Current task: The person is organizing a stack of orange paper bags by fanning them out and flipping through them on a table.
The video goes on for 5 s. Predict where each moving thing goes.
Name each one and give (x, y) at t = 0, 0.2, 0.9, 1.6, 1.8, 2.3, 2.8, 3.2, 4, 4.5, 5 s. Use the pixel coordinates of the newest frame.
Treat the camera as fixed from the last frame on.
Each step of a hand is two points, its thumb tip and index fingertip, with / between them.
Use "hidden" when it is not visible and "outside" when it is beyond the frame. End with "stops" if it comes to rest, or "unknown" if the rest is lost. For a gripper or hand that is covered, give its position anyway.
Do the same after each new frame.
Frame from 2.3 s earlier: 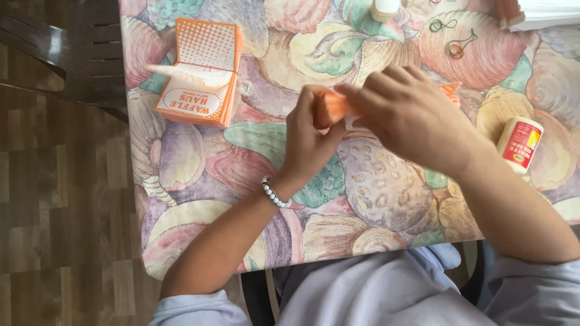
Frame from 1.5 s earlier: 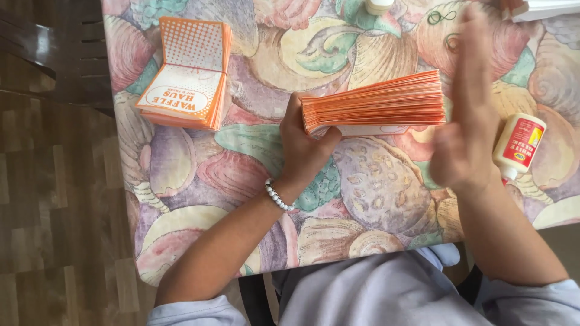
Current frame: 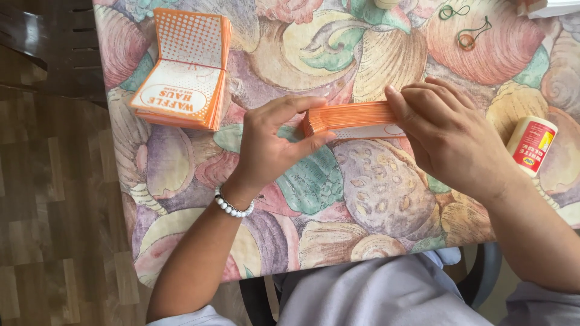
stack of orange and white paper bags: (376, 119) (376, 122) (366, 117) (366, 108) (370, 109) (374, 106) (370, 106) (365, 110) (369, 114) (350, 47) (354, 79)
left hand: (332, 134)/(323, 103) (329, 131)/(323, 107) (353, 130)/(321, 68) (322, 164)/(328, 104) (323, 164)/(330, 105) (323, 163)/(330, 103) (324, 164)/(330, 101) (323, 164)/(333, 85) (321, 162)/(338, 89) (346, 94)/(274, 9) (356, 93)/(296, 25)
right hand: (402, 116)/(385, 89) (405, 109)/(387, 93) (373, 88)/(359, 85) (411, 133)/(409, 14) (422, 154)/(461, 37) (428, 130)/(436, 49) (416, 150)/(427, 39) (375, 152)/(325, 64) (355, 114)/(346, 80) (366, 62)/(368, 24) (352, 93)/(348, 87)

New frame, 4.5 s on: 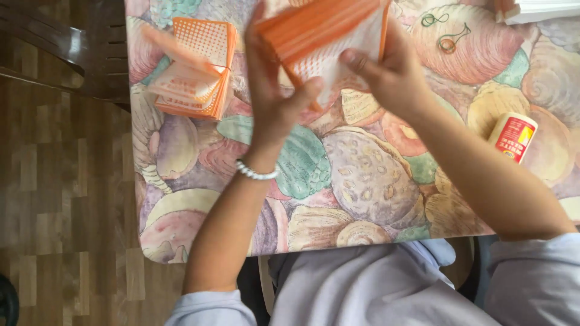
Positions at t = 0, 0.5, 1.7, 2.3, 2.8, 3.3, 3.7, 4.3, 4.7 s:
stack of orange and white paper bags: (326, 41) (335, 71) (339, 59) (340, 63) (336, 50) (350, 85) (358, 99) (363, 98) (356, 96)
left hand: (319, 77)/(260, 8) (334, 81)/(282, 24) (327, 82)/(314, 71) (326, 84)/(311, 87) (321, 81)/(315, 75) (348, 121)/(346, 108) (328, 83)/(336, 62) (335, 102)/(342, 61) (341, 106)/(343, 64)
right hand: (343, 55)/(346, 24) (337, 87)/(334, 81) (372, 101)/(404, 20) (386, 81)/outside (350, 79)/(342, 69) (363, 71)/(360, 77) (364, 80)/(362, 81) (363, 78)/(359, 70) (328, 106)/(338, 66)

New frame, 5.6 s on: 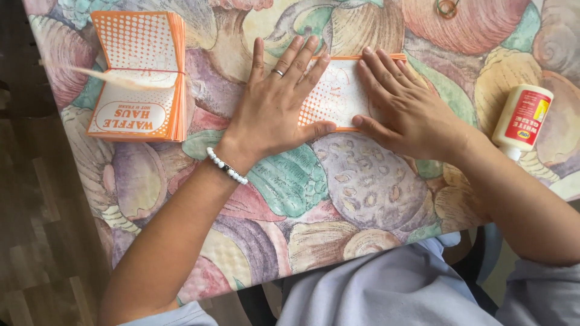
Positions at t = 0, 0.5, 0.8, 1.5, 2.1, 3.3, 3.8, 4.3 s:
stack of orange and white paper bags: (343, 93) (339, 94) (339, 96) (349, 95) (349, 91) (293, 21) (309, 8) (306, 29)
left hand: (338, 128)/(330, 55) (341, 129)/(326, 61) (332, 133)/(311, 75) (302, 138)/(304, 97) (303, 138)/(305, 94) (288, 47)/outside (307, 30)/(285, 22) (263, 17)/outside
right hand: (356, 122)/(359, 61) (340, 123)/(332, 72) (340, 123)/(333, 73) (361, 147)/(349, 28) (341, 101)/(348, 35) (320, 44)/(314, 1) (337, 17)/outside (330, 25)/(326, 10)

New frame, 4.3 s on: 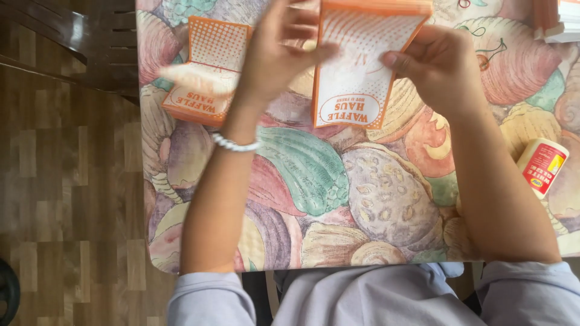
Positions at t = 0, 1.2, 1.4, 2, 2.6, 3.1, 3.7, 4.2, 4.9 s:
stack of orange and white paper bags: (362, 59) (401, 80) (417, 88) (455, 95) (453, 54) (331, 161) (392, 181) (403, 203) (386, 188)
rubber-banded bundle of orange paper bags: (213, 72) (287, 94) (307, 109) (320, 123) (311, 112) (317, 125) stops
left hand: (333, 45)/(308, 9) (270, 103)/(271, 101) (284, 131)/(287, 115) (299, 148)/(296, 127) (284, 152)/(287, 113) (271, 212)/(304, 169) (338, 234)/(350, 198) (341, 236)/(376, 208) (357, 210)/(354, 190)
right hand: (382, 59)/(381, 47) (404, 76)/(387, 69) (407, 76)/(386, 64) (436, 89)/(409, 62) (552, 149)/(515, 85) (373, 188)/(365, 195) (382, 232)/(405, 205) (445, 201)/(437, 175) (412, 184)/(416, 146)

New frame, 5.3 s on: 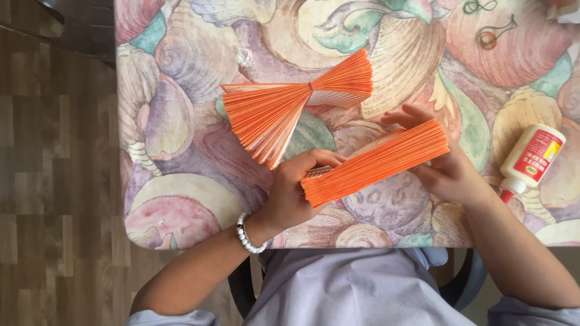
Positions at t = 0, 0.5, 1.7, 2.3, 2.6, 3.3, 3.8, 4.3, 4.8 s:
stack of orange and white paper bags: (376, 163) (376, 175) (339, 162) (327, 145) (326, 155) (276, 78) (201, 43) (227, 62) (240, 62)
rubber-banded bundle of orange paper bags: (307, 93) (307, 93) (307, 93) (307, 93) (307, 93) (307, 93) (288, 68) (299, 61) (298, 61)
left hand: (340, 183)/(341, 167) (323, 171)/(309, 134) (283, 187)/(288, 177) (283, 172)/(270, 155) (287, 178)/(269, 158) (241, 83)/(214, 42) (158, 38)/(149, 27) (194, 44)/(191, 37) (214, 47)/(209, 36)
right hand: (406, 161)/(404, 110) (404, 158)/(394, 156) (424, 169)/(420, 111) (384, 131)/(381, 96) (401, 129)/(384, 120) (332, 77)/(334, 59) (298, 37)/(309, 51) (292, 30)/(289, 44) (304, 19)/(300, 41)

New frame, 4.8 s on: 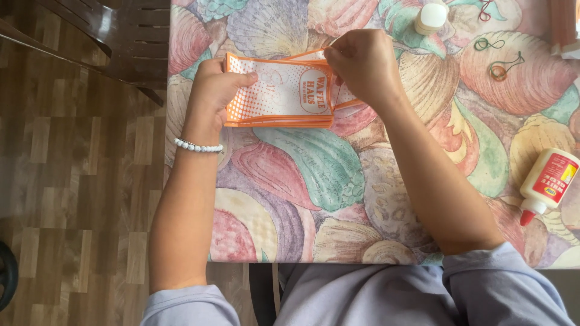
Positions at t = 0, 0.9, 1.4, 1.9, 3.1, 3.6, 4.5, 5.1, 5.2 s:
stack of orange and white paper bags: (278, 91) (301, 81) (305, 80) (317, 77) (361, 91) (357, 85) (372, 84) (384, 87) (384, 89)
rubber-banded bundle of orange paper bags: (335, 91) (334, 66) (340, 61) (343, 67) (387, 76) (382, 65) (378, 69) (393, 72) (390, 75)
left hand: (257, 78)/(253, 69) (275, 71)/(271, 69) (282, 71)/(274, 75) (292, 69)/(284, 71) (337, 104)/(313, 83) (333, 105)/(314, 97) (344, 105)/(312, 43) (351, 116)/(328, 57) (358, 117)/(329, 56)
right hand: (338, 56)/(335, 74) (339, 102)/(339, 68) (331, 100)/(319, 88) (377, 41)/(412, 11) (387, 99)/(412, 109) (387, 89)/(382, 96) (504, 34)/(437, 6) (478, 57)/outside (401, 103)/(412, 33)

